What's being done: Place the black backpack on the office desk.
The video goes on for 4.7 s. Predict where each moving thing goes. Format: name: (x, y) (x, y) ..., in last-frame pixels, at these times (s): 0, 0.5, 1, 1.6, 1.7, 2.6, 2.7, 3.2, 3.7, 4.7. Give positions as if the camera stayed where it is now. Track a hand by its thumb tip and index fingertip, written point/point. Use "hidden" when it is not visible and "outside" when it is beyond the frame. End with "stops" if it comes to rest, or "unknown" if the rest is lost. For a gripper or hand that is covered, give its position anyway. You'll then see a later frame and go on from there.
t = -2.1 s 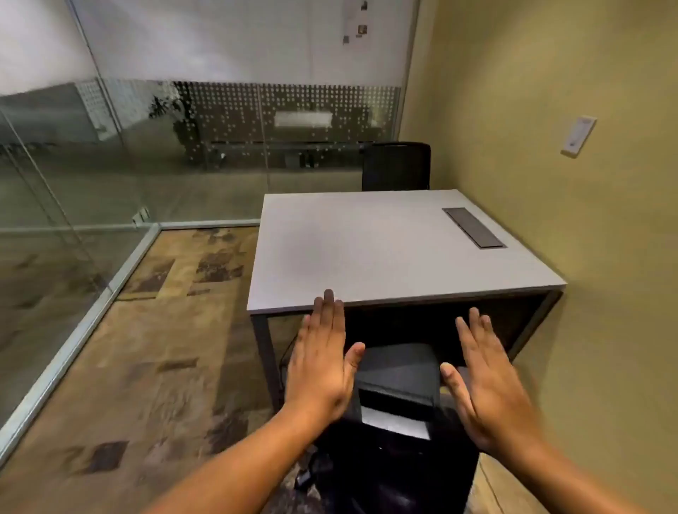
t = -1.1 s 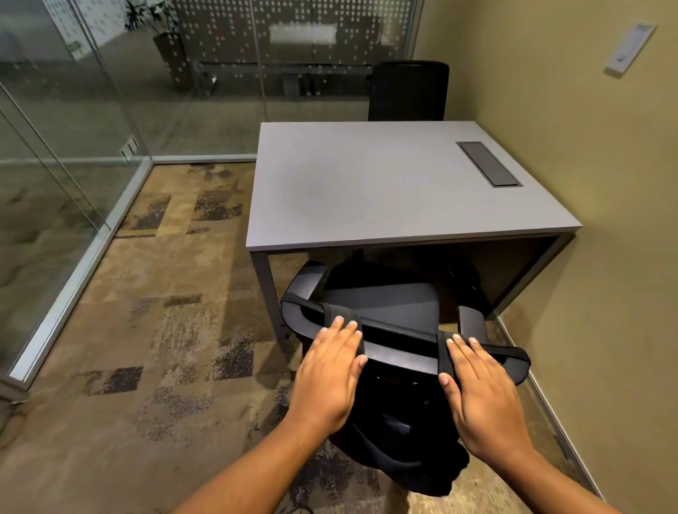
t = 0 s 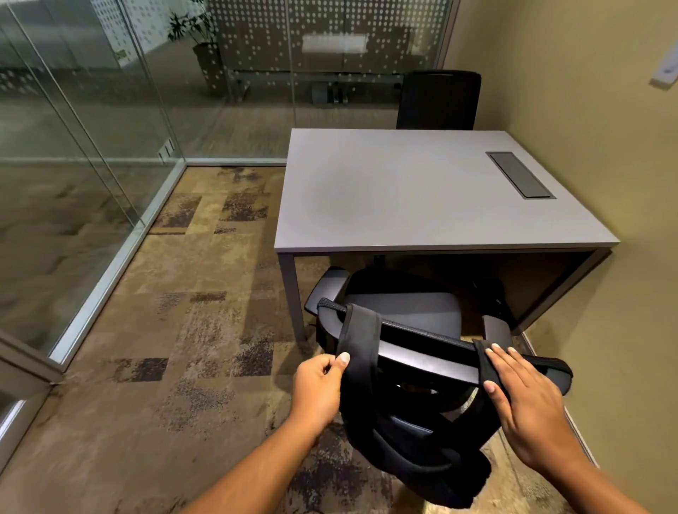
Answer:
black backpack: (415, 443) (386, 430) (391, 408) (467, 439) (487, 453) outside outside outside outside outside
left hand: (344, 353)/(336, 382) (296, 381)/(300, 384) (284, 333)/(289, 335) (405, 377)/(387, 407) (432, 380)/(413, 408) (647, 396)/(660, 424) outside (590, 346)/(560, 326) (673, 412)/outside outside
right hand: (488, 378)/(488, 349) (496, 380)/(492, 348) (498, 377)/(493, 344) (469, 405)/(484, 354) (482, 406)/(495, 358) outside/(610, 441) outside/(632, 447) outside outside outside

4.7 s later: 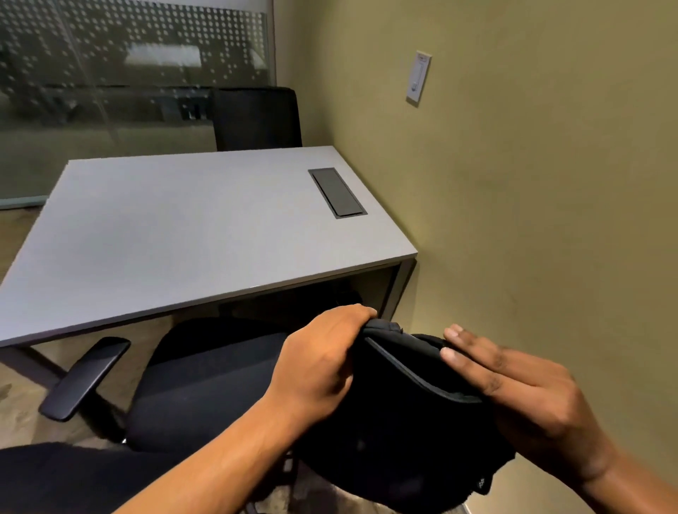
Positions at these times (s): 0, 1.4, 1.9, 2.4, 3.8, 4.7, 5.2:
black backpack: (408, 424) (399, 153) (399, 167) (400, 168) (393, 160) (393, 157) (330, 212)
left hand: (353, 348)/(375, 308) (368, 111)/(378, 86) (375, 172)/(362, 161) (397, 215)/(372, 210) (369, 200)/(359, 196) (367, 211)/(354, 202) (384, 244)/(366, 230)
right hand: (483, 365)/(448, 342) (434, 110)/(418, 86) (423, 136)/(422, 113) (397, 189)/(389, 173) (390, 186)/(388, 179) (385, 202)/(383, 196) (407, 240)/(400, 230)

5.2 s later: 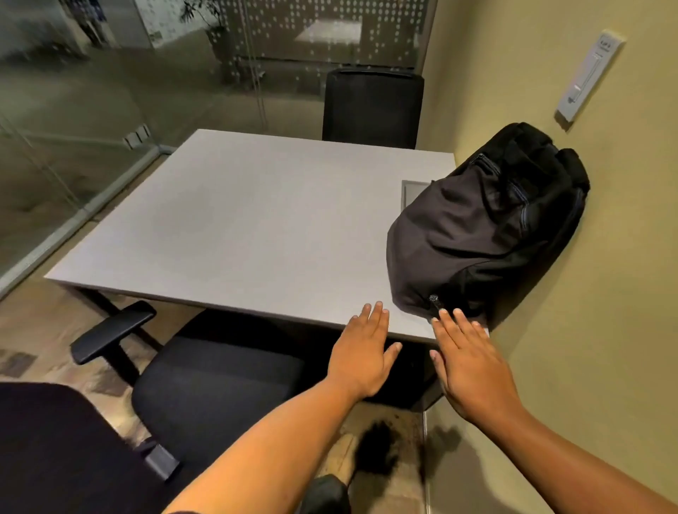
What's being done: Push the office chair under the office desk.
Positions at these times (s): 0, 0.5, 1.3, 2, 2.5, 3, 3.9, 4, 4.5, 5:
black office chair with armrests: (175, 413) (175, 413) (175, 413) (175, 413) (175, 413) outside outside outside outside outside
left hand: (399, 340)/(386, 306) (304, 397)/(291, 352) (110, 449)/(110, 391) outside outside outside outside outside outside outside
right hand: (435, 352)/(439, 326) (361, 418)/(364, 386) (151, 466)/(187, 414) outside outside outside outside outside outside outside/(16, 460)

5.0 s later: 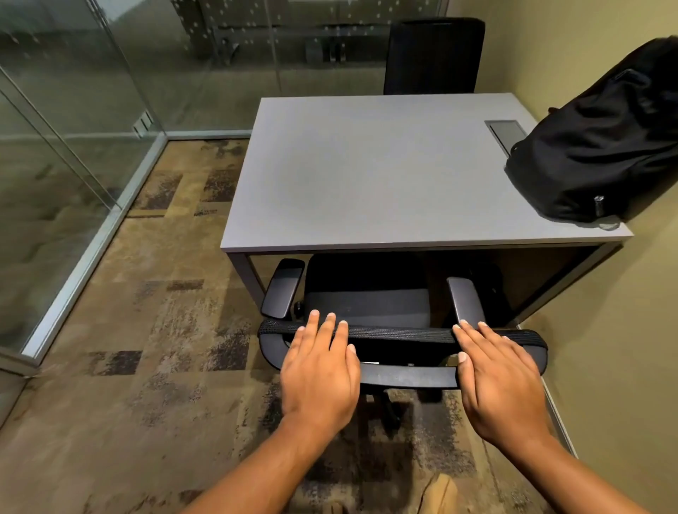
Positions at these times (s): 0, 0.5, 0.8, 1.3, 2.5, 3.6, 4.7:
black office chair with armrests: (390, 334) (398, 323) (395, 310) (394, 306) (406, 298) (415, 267) (410, 259)
left hand: (349, 345)/(341, 328) (376, 328)/(362, 314) (380, 312)/(367, 299) (369, 296)/(360, 285) (354, 268)/(349, 257) (385, 218)/(374, 212) (397, 213)/(384, 201)
right hand: (463, 355)/(457, 331) (481, 324)/(471, 305) (482, 306)/(472, 289) (470, 296)/(463, 281) (449, 276)/(445, 264) (468, 222)/(460, 218) (475, 219)/(465, 215)

